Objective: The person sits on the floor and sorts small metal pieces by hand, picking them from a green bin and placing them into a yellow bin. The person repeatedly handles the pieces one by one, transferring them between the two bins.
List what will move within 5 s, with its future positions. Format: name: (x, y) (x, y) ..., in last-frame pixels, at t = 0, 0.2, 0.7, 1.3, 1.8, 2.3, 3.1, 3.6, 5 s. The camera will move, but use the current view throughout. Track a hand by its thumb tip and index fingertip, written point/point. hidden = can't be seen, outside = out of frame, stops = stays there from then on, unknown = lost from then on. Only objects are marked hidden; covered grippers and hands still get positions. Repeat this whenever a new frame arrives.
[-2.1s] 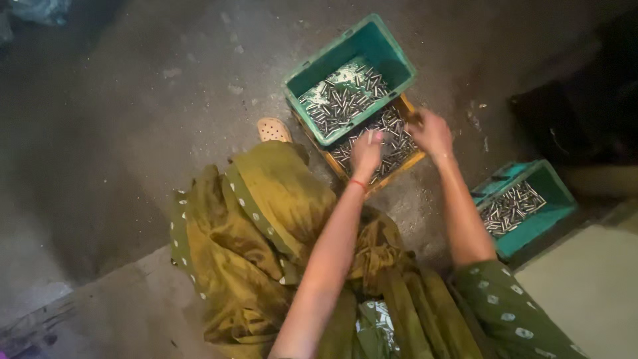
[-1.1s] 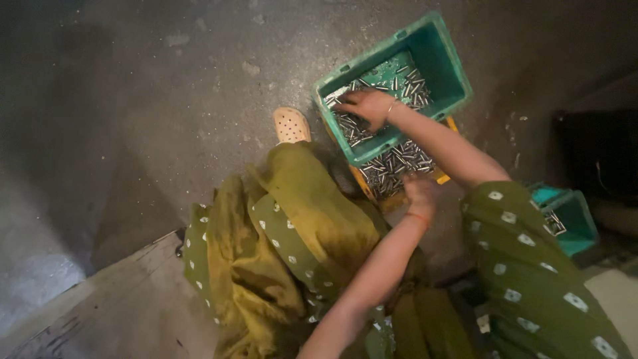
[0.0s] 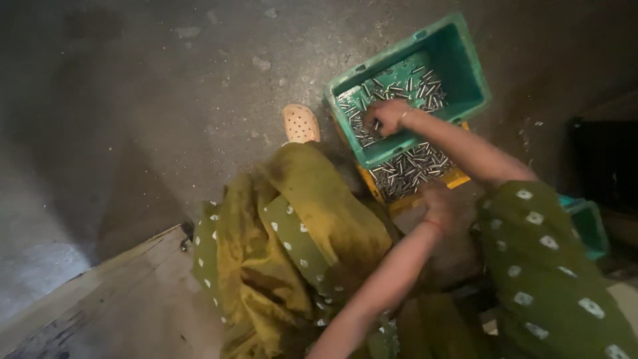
small flat grey metal gauge plate: hidden hidden hidden hidden (407, 97) (413, 95) (388, 97) (417, 107) (416, 124)
handful of small metal pins: hidden (373, 128) (384, 144) (404, 102) (428, 123) (407, 137) (382, 121) (397, 133) (401, 137)
left hand: (458, 194)/(443, 180) (461, 199)/(448, 187) (468, 190)/(460, 182) (455, 166)/(453, 162) (391, 94)/(406, 91) (400, 101)/(426, 100) (368, 95)/(385, 102) (401, 89)/(417, 107) (411, 106)/(415, 127)
right hand: (374, 142)/(357, 128) (369, 147)/(366, 134) (361, 149)/(363, 155) (405, 78)/(393, 87) (449, 114)/(438, 109) (400, 153)/(401, 129) (419, 83)/(420, 71) (393, 149)/(400, 131) (425, 138)/(424, 129)

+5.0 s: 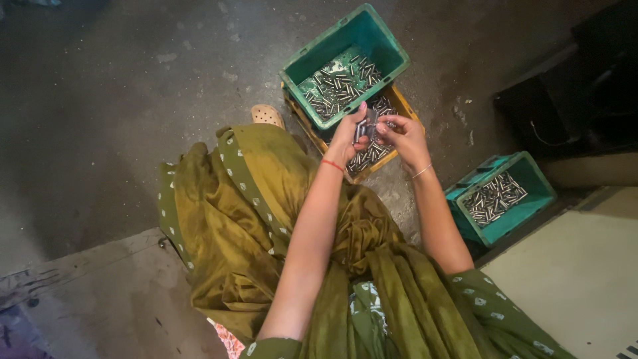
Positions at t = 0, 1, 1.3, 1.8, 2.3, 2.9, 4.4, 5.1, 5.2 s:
small flat grey metal gauge plate: (370, 119) (353, 105) (368, 113) (367, 115) (373, 115) (373, 118) (359, 107) (370, 114) (372, 115)
handful of small metal pins: (360, 132) (349, 122) (358, 129) (360, 129) (364, 131) (363, 131) (356, 121) (361, 129) (362, 131)
left hand: (363, 103)/(370, 121) (339, 93)/(352, 109) (355, 98)/(365, 117) (357, 101)/(364, 117) (364, 103)/(370, 119) (368, 104)/(371, 118) (349, 94)/(359, 108) (366, 99)/(372, 112) (367, 101)/(374, 114)
right hand: (379, 128)/(378, 121) (384, 135)/(388, 119) (366, 134)/(365, 118) (380, 126)/(385, 119) (368, 129)/(377, 121) (382, 126)/(380, 121) stops

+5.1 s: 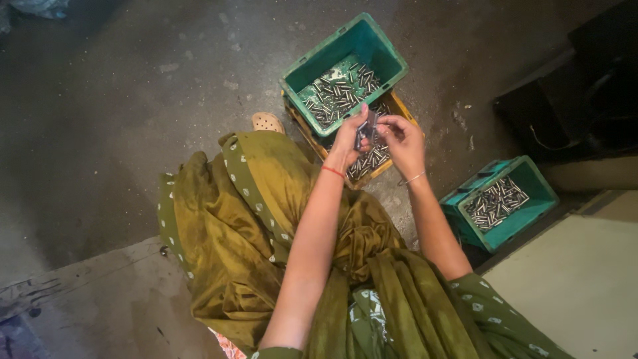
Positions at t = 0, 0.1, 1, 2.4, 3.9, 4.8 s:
small flat grey metal gauge plate: (370, 121) (372, 122) (358, 114) (366, 114) (381, 123) (359, 113)
left hand: (366, 106)/(372, 118) (367, 107)/(374, 120) (346, 104)/(360, 118) (353, 108)/(360, 120) (377, 114)/(382, 125) (347, 100)/(359, 111)
right hand: (380, 129)/(379, 123) (381, 130)/(380, 124) (364, 140)/(364, 132) (354, 149)/(359, 135) (386, 131)/(385, 125) (382, 126)/(381, 120)

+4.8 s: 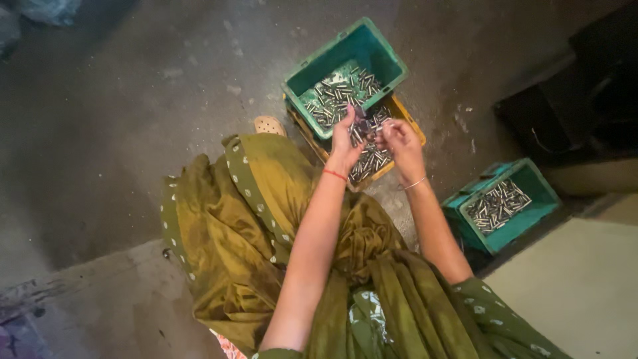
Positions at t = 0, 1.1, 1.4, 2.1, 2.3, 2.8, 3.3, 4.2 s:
small flat grey metal gauge plate: (361, 117) (355, 113) (359, 118) (374, 124) (373, 127) (376, 131) (347, 110) (361, 116)
left hand: (349, 104)/(360, 114) (341, 105)/(355, 112) (351, 107)/(363, 112) (368, 110)/(375, 124) (369, 112)/(374, 126) (375, 119)/(374, 133) (337, 100)/(347, 110) (354, 106)/(362, 115)
right hand: (383, 129)/(383, 123) (374, 140)/(379, 128) (371, 142)/(374, 130) (384, 134)/(382, 128) (383, 135)/(383, 132) (382, 141)/(386, 142) (386, 137)/(387, 127) (379, 127)/(375, 122)

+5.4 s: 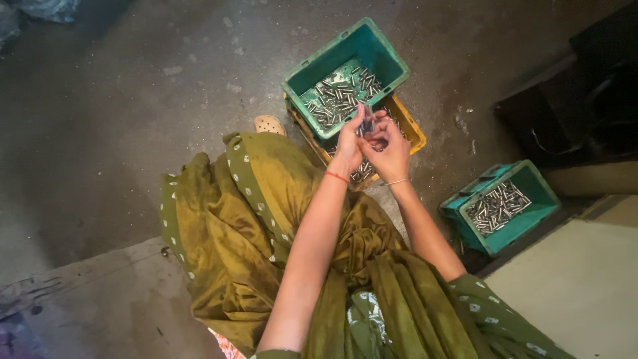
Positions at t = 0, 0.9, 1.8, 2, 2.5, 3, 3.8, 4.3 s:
small flat grey metal gauge plate: (367, 114) (379, 123) (374, 124) (377, 124) (376, 128) (377, 128) (377, 108) (359, 117)
handful of small metal pins: (364, 128) (370, 138) (366, 137) (369, 137) (369, 141) (369, 140) hidden hidden
left hand: (359, 105)/(382, 114) (371, 112)/(380, 120) (366, 112)/(378, 121) (368, 112)/(381, 122) (371, 115)/(381, 126) (375, 113)/(381, 127) (363, 107)/(379, 111) (350, 105)/(368, 113)
right hand: (361, 141)/(372, 132) (382, 133)/(384, 126) (384, 135)/(389, 128) (385, 135)/(391, 132) (385, 137)/(393, 136) (381, 135)/(377, 140) (367, 134)/(376, 119) (378, 140)/(377, 127)

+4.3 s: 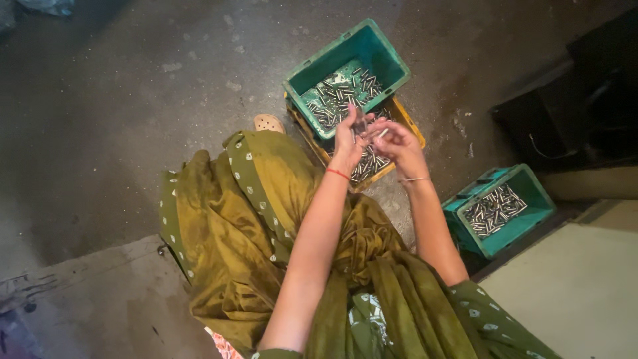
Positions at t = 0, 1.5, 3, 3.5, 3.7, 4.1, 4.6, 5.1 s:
small flat grey metal gauge plate: (359, 118) (372, 123) hidden hidden hidden hidden hidden hidden
handful of small metal pins: hidden hidden hidden hidden hidden (376, 113) (362, 127) (362, 119)
left hand: (349, 106)/(367, 114) (361, 110)/(374, 113) (387, 170)/(383, 172) (411, 188)/(407, 188) (419, 193)/(413, 192) stops
right hand: (378, 141)/(377, 129) (367, 145)/(372, 128) (371, 120)/(373, 108) (351, 110)/(338, 96) (347, 104)/(344, 94) (358, 99)/(369, 109) (355, 121)/(368, 122) (348, 113)/(345, 122)

